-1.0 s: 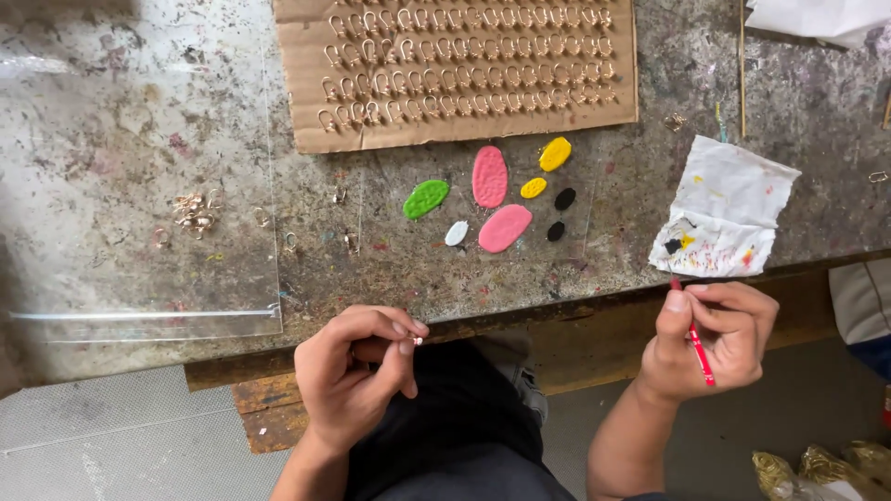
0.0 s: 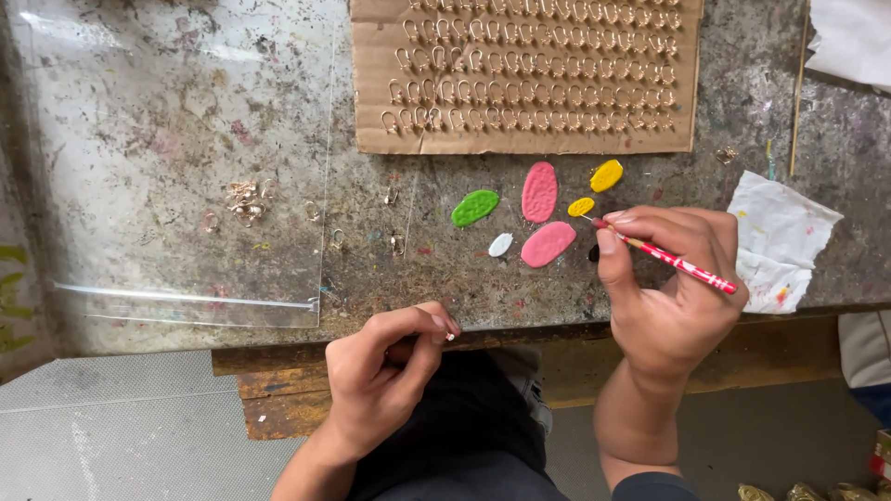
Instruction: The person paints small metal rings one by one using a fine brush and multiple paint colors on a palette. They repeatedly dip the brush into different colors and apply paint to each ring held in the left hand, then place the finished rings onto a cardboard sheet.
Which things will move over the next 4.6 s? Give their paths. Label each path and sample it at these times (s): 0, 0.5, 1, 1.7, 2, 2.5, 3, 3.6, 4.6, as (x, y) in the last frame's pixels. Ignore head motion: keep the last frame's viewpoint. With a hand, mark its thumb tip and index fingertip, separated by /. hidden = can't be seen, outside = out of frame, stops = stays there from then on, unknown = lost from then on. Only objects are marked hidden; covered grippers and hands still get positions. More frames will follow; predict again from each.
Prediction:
red and white fine paintbrush: (665, 256) (677, 262) (556, 368) (529, 376) stops
right hand: (609, 223)/(622, 229) (619, 224)/(633, 233) (489, 339)/(506, 346) (475, 357)/(489, 354) stops

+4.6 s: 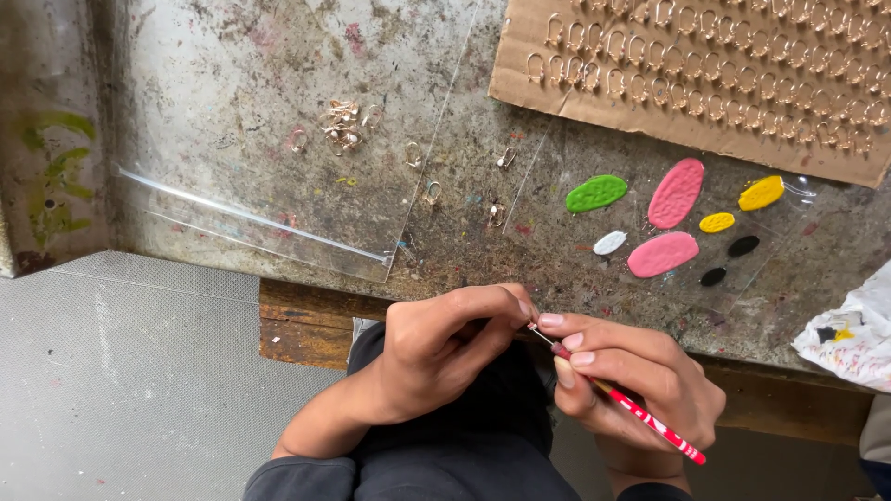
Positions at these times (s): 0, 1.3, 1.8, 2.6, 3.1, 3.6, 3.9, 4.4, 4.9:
red and white fine paintbrush: (625, 401) (628, 401) (735, 395) (836, 306) (871, 327) (649, 391) (641, 387) stops
right hand: (560, 361)/(581, 364) (565, 362)/(586, 364) (693, 335)/(710, 339) (775, 242)/(790, 261) (802, 267)/(831, 281) (572, 344)/(589, 358) (566, 339)/(578, 353) stops

